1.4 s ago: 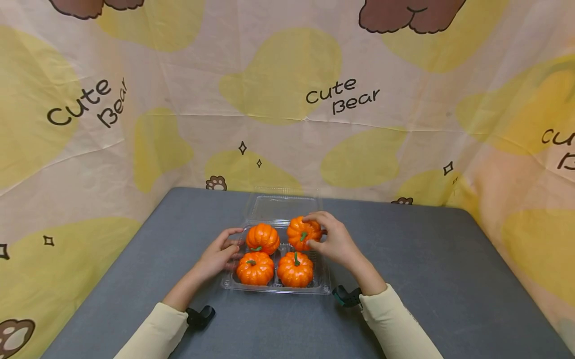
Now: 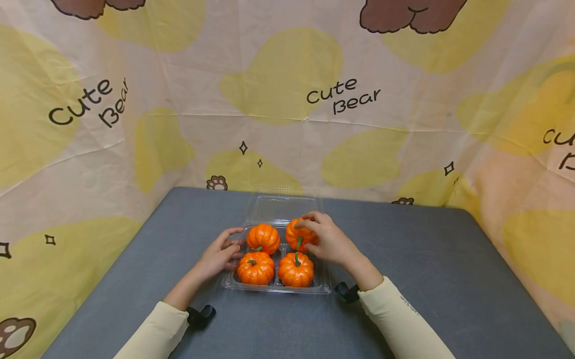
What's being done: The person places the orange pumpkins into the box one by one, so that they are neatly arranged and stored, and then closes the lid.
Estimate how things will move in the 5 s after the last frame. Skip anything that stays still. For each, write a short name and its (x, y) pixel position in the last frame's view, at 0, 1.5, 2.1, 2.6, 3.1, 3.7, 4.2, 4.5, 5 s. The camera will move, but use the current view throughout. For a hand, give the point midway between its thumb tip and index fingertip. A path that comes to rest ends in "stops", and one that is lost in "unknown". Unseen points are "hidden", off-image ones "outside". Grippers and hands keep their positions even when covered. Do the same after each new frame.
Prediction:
right hand: (298, 237) (298, 235) (298, 238) (298, 238) (305, 222) (317, 207) stops

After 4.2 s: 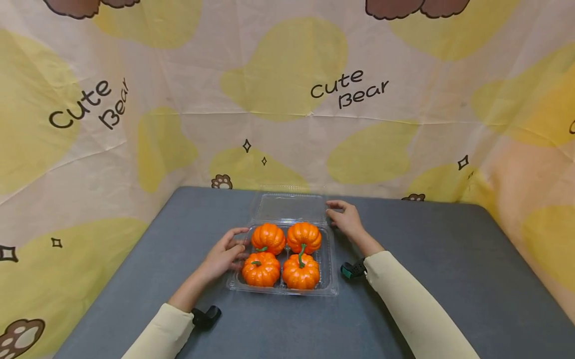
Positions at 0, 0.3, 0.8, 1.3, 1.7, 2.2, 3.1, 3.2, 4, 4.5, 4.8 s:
clear plastic box's hinged lid: (289, 208) (289, 208) (290, 206) (292, 196) (291, 189) (294, 186) (291, 192) (290, 196) (286, 227) (286, 246) (287, 253)
left hand: (242, 239) (242, 239) (243, 238) (244, 239) (244, 239) (245, 239) (244, 240) (243, 240) (229, 242) (227, 256) (229, 268)
right hand: (324, 208) (324, 207) (326, 205) (328, 203) (328, 201) (331, 193) (331, 203) (332, 205) (338, 227) (334, 251) (335, 267)

